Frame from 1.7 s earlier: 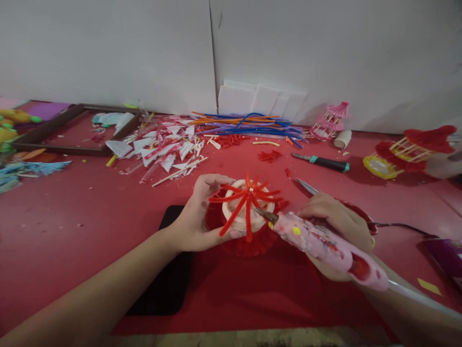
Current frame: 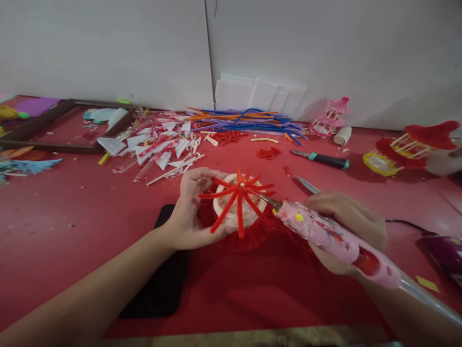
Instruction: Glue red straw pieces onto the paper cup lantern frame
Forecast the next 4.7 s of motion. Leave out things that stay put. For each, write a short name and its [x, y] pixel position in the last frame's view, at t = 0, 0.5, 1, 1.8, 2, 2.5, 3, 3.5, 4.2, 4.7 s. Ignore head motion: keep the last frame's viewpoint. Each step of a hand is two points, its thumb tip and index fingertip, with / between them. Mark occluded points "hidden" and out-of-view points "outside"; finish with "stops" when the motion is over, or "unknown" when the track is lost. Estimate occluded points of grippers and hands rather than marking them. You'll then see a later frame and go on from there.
pink hot glue gun: [326, 236] [323, 232] [323, 232] [321, 166] [304, 179] [301, 187] stops
short red straw piece: hidden hidden hidden hidden hidden hidden hidden [302, 181] [362, 183] [275, 208]
left hand: [232, 232]/[220, 180] [228, 226]/[216, 178] [225, 226]/[216, 176] [229, 220]/[216, 174] [230, 226]/[218, 174] [221, 259]/[214, 172] [169, 180]/[193, 164] [280, 163]/[268, 146] [295, 176]/[308, 189] [249, 192]/[257, 219]
right hand: [305, 228]/[305, 219] [308, 227]/[313, 228] [310, 227]/[320, 230] [307, 174]/[334, 199] [298, 186]/[322, 208] [289, 230]/[295, 230] [295, 223]/[294, 227] [310, 187]/[313, 192] [283, 199]/[313, 192] [317, 232]/[288, 240]

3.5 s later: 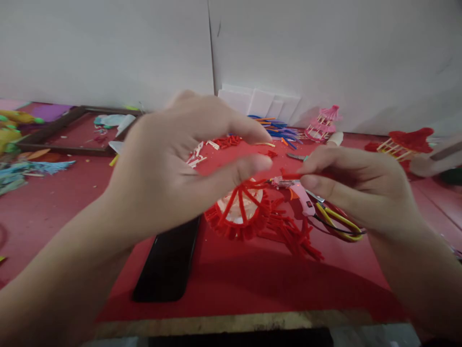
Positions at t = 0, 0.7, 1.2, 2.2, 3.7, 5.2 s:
short red straw piece: [292, 176] [330, 176] [270, 200] [259, 193] [257, 197] [255, 219]
left hand: [271, 159]/[262, 147] [282, 168]/[289, 175] [248, 183]/[254, 203] [240, 200]/[249, 164] [238, 194]/[244, 183] [244, 209]/[243, 192]
right hand: [298, 181]/[300, 184] [275, 188]/[293, 178] [297, 208]/[278, 217] [274, 198]/[273, 206] [271, 197]/[266, 203] [260, 194]/[258, 199]

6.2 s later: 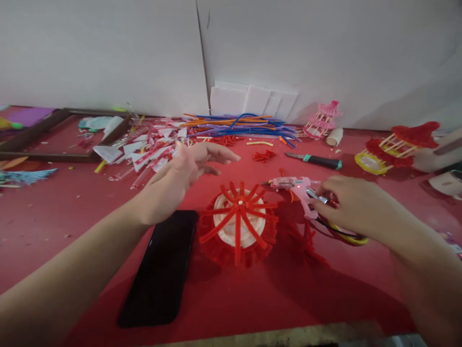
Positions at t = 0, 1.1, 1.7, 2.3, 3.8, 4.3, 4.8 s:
pink hot glue gun: [296, 186] hidden [320, 251] [321, 251] [334, 253] [336, 255] [338, 250]
left hand: [181, 135]/[235, 159] [225, 210]/[238, 199] [225, 208]/[241, 199] stops

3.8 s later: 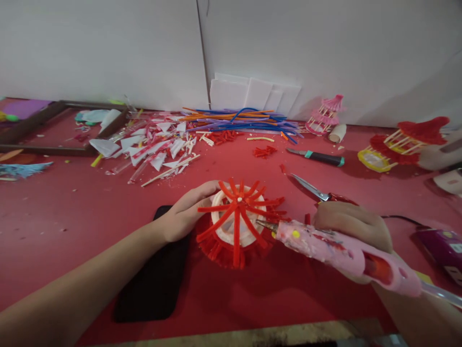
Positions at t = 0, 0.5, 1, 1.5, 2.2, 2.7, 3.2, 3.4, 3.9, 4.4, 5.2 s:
pink hot glue gun: [336, 252] [338, 254] [340, 248] [333, 225] [304, 180] [300, 178] stops
short red straw piece: hidden hidden hidden hidden hidden hidden hidden [295, 132] [314, 163] [256, 183] [259, 188]
left hand: [224, 202]/[239, 194] [223, 201]/[238, 194] [224, 202]/[239, 194] [224, 201]/[239, 194] [220, 184]/[226, 181] [207, 170]/[208, 165] unknown
right hand: [329, 237]/[316, 239] [330, 239]/[320, 241] [328, 231]/[321, 237] [326, 240]/[306, 236] [306, 192]/[326, 205] [281, 209]/[272, 207] [284, 191]/[278, 198] [302, 140]/[291, 147] [270, 169]/[285, 171] [273, 192]/[263, 196] [265, 198]/[254, 197]

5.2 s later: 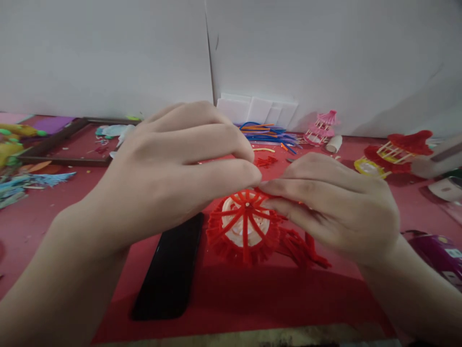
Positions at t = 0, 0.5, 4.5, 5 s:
short red straw piece: [266, 193] [278, 193] [267, 210] [267, 212]
left hand: [240, 172]/[249, 189] [246, 172]/[258, 180] unknown
right hand: [270, 201]/[261, 200] [288, 205]/[279, 203] [261, 208]/[259, 206] [259, 209]/[257, 211]

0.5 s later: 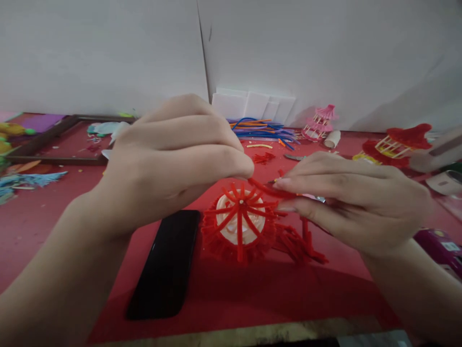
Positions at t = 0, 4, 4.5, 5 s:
short red straw piece: [271, 190] [262, 207] [261, 209] [258, 218]
right hand: [281, 201]/[271, 200] [255, 205]/[253, 204] [253, 206]/[251, 208] [303, 196]/[319, 202]

